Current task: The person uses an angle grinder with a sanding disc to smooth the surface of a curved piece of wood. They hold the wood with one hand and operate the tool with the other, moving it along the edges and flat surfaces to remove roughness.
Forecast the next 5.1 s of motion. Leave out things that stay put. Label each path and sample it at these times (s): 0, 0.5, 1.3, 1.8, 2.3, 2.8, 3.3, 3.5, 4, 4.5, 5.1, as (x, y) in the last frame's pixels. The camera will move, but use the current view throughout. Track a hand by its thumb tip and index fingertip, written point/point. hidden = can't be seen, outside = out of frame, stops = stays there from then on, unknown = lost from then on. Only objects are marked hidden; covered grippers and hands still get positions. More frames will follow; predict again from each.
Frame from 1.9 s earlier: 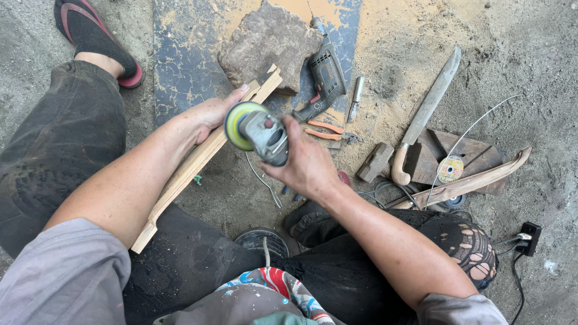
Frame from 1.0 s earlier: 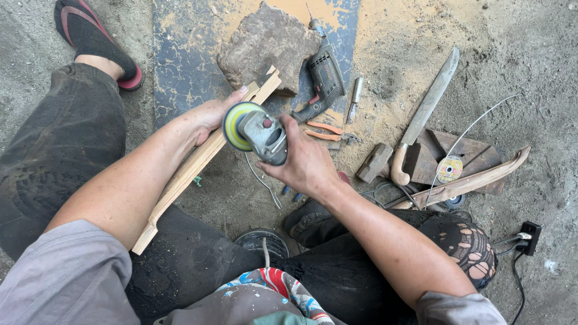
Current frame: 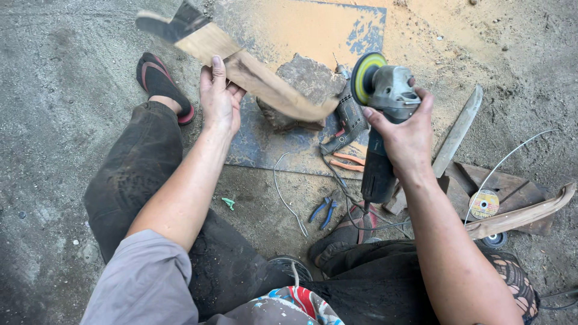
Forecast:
curved wooden sheath: (238, 66) (309, 103) (308, 105) (286, 133) (277, 136) (274, 135) (277, 128) (275, 129) (276, 127) (277, 129) (289, 122)
angle grinder with sanding disc: (387, 122) (394, 123) (382, 127) (333, 132) (326, 133) (312, 134) (343, 117) (320, 124) (339, 117) (329, 121) (315, 146)
left hand: (212, 53)/(222, 48) (277, 106)/(288, 120) (281, 122)/(254, 125) (257, 159)/(235, 159) (248, 160)/(228, 157) (247, 158)/(225, 154) (243, 153)/(222, 150) (245, 153)/(223, 148) (246, 151)/(223, 145) (242, 152)/(222, 147) (257, 152)/(244, 153)
right hand: (367, 115)/(413, 92) (371, 114)/(420, 84) (358, 123)/(408, 94) (315, 150)/(350, 108) (311, 148)/(343, 114) (300, 153)/(329, 112) (325, 128)/(358, 96) (304, 139)/(333, 102) (318, 128)/(351, 98) (313, 135)/(346, 102) (306, 163)/(331, 125)

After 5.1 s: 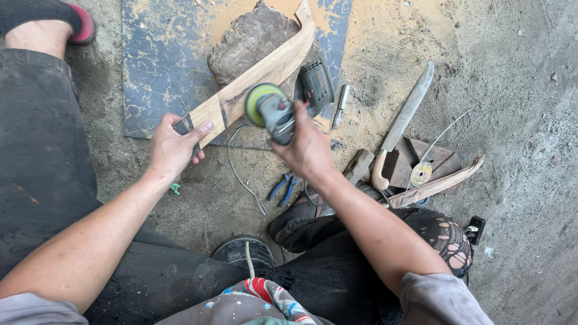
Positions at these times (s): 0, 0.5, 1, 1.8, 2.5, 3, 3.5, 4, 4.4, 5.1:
curved wooden sheath: (246, 89) (246, 89) (241, 88) (241, 85) (240, 80) (240, 82) (235, 84) (238, 82) stops
angle grinder with sanding disc: (280, 123) (310, 96) (300, 102) (286, 105) (269, 116) (324, 78) (276, 113) (313, 84) (269, 120) (263, 129)
left hand: (208, 127)/(189, 126) (207, 126)/(186, 123) (199, 122)/(180, 120) (198, 117)/(177, 113) (198, 113)/(175, 108) (195, 112)/(175, 108) (197, 113)/(171, 104) (196, 111)/(173, 104) (202, 112)/(177, 106) (203, 112)/(172, 102)
right hand: (270, 142)/(298, 99) (290, 110)/(328, 73) (286, 118)/(321, 80) (274, 123)/(307, 83) (259, 136)/(289, 94) (305, 88)/(344, 60) (264, 132)/(294, 89) (297, 99)/(335, 66) (259, 138)/(289, 94) (254, 147)/(280, 101)

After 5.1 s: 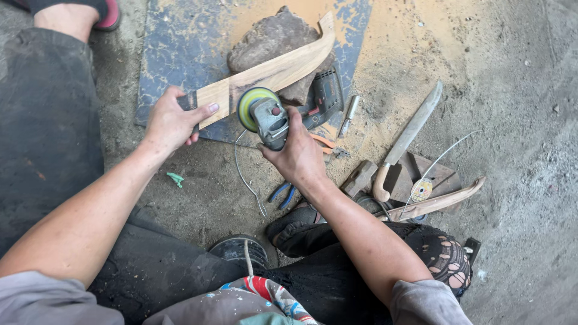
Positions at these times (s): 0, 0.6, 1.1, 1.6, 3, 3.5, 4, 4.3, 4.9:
curved wooden sheath: (257, 81) (254, 80) (238, 84) (261, 51) (271, 50) stops
angle grinder with sanding disc: (274, 130) (282, 122) (346, 93) (385, 114) (271, 146) (279, 156) (310, 161) (322, 157) (383, 117)
gray electric drill: (327, 94) (327, 94) (327, 94) (327, 94) (393, 111) (425, 191) (432, 192) stops
left hand: (216, 108)/(186, 96) (210, 108)/(184, 97) (190, 103)/(163, 84) (222, 82)/(190, 61) (277, 185)/(274, 165) (280, 195)/(278, 177) (308, 196)/(312, 184) (323, 190)/(324, 187) (239, 187)/(211, 161)
right hand: (263, 147)/(292, 104) (269, 140)/(303, 100) (325, 96)/(368, 77) (385, 100)/(409, 90) (372, 113)/(402, 113) (418, 174)/(431, 194) (324, 155)/(317, 140) (343, 130)/(316, 130) (396, 92)/(404, 68)

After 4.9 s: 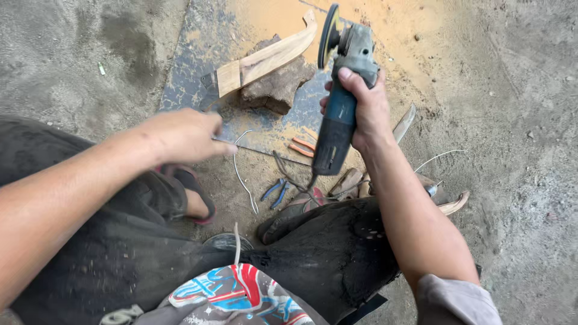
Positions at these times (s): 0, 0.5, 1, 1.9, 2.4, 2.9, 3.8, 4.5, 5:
curved wooden sheath: (264, 61) (264, 61) (264, 61) (264, 61) (257, 80) (241, 98) (242, 98) (230, 107) (229, 101)
angle grinder with sanding disc: (344, 99) (347, 97) (345, 94) (344, 91) (325, 87) (291, 97) (298, 95) (273, 103) (315, 84)
black bucket seat: (228, 244) (228, 244) (233, 248) (228, 229) stops
left hand: (230, 151)/(211, 136) (260, 183)/(255, 179) (261, 273)/(257, 270) (256, 133)/(245, 132) (232, 87)/(213, 78) (225, 122)/(210, 99) (224, 122)/(205, 115) (211, 125)/(198, 117) (206, 116)/(194, 104)
right hand: (346, 73)/(357, 65) (339, 76)/(371, 68) (336, 76)/(370, 67) (326, 84)/(365, 65) (305, 95)/(340, 69) (278, 108)/(310, 76) (285, 108)/(315, 78) (264, 119)/(289, 84) (304, 98)/(329, 63)

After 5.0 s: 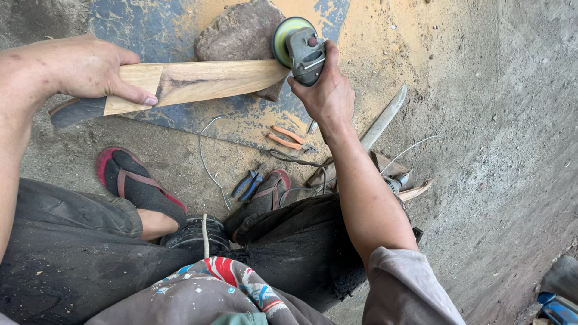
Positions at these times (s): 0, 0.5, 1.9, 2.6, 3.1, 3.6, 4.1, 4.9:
angle grinder with sanding disc: (308, 66) (316, 43) (310, 67) (315, 59) (259, 82) (283, 78) (313, 48) (298, 75)
left hand: (159, 104)/(136, 77) (162, 101)/(139, 74) (159, 96)/(134, 66) (160, 95)/(132, 70) (161, 95)/(139, 65) (163, 95)/(140, 58) (158, 95)/(131, 63) (163, 96)/(140, 55)
right hand: (291, 82)/(330, 40) (293, 55)/(340, 12) (291, 80)/(332, 41) (293, 70)/(335, 35) (241, 101)/(280, 56) (262, 94)/(302, 55) (292, 60)/(336, 19) (274, 84)/(316, 48)

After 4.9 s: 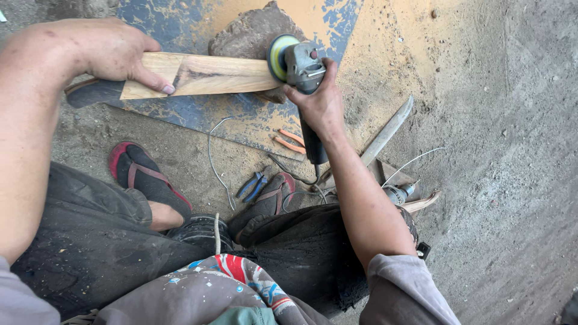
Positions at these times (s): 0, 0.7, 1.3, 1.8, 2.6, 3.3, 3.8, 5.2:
curved wooden sheath: (203, 75) (201, 74) (200, 74) (199, 74) (200, 74) (216, 76) (235, 82) (233, 83)
angle grinder with sanding disc: (306, 79) (287, 82) (323, 43) (310, 73) (298, 78) (328, 98) (253, 123) (257, 121)
left hand: (177, 94)/(159, 57) (176, 93)/(158, 61) (170, 92)/(148, 61) (171, 90)/(155, 67) (173, 94)/(153, 59) (176, 84)/(160, 60) (205, 96)/(187, 88) (199, 98)/(182, 86)
right hand: (282, 88)/(324, 54) (268, 99)/(309, 63) (300, 55)/(346, 15) (287, 84)/(330, 53) (277, 93)/(319, 60) (306, 101)/(348, 80) (246, 142)/(279, 105) (248, 139)/(282, 102)

